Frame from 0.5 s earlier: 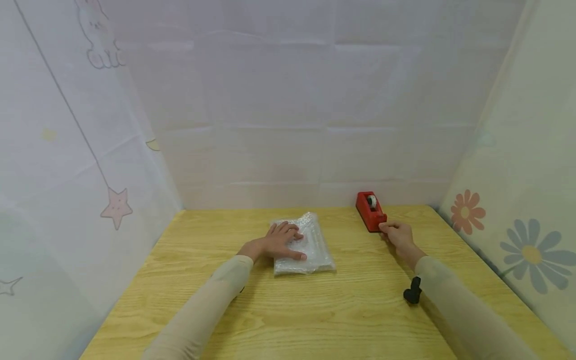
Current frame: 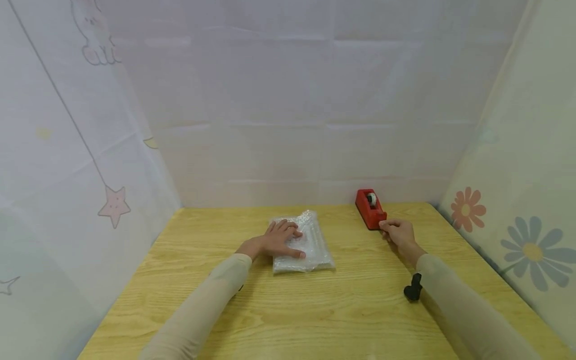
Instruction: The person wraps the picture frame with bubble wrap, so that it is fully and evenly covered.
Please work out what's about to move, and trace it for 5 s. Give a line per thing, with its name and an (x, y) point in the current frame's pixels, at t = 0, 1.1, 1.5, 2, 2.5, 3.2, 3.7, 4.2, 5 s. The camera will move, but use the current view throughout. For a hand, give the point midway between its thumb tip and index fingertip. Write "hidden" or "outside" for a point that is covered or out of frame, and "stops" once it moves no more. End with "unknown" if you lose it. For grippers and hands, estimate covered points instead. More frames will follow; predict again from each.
strip of clear tape: (380, 219) (382, 222) (385, 229) (382, 228) (330, 222) (297, 231) (294, 234) (293, 234) (299, 236)
right hand: (374, 223) (375, 224) (378, 228) (374, 228) (324, 225) (291, 237) (290, 240) (289, 241) (296, 238)

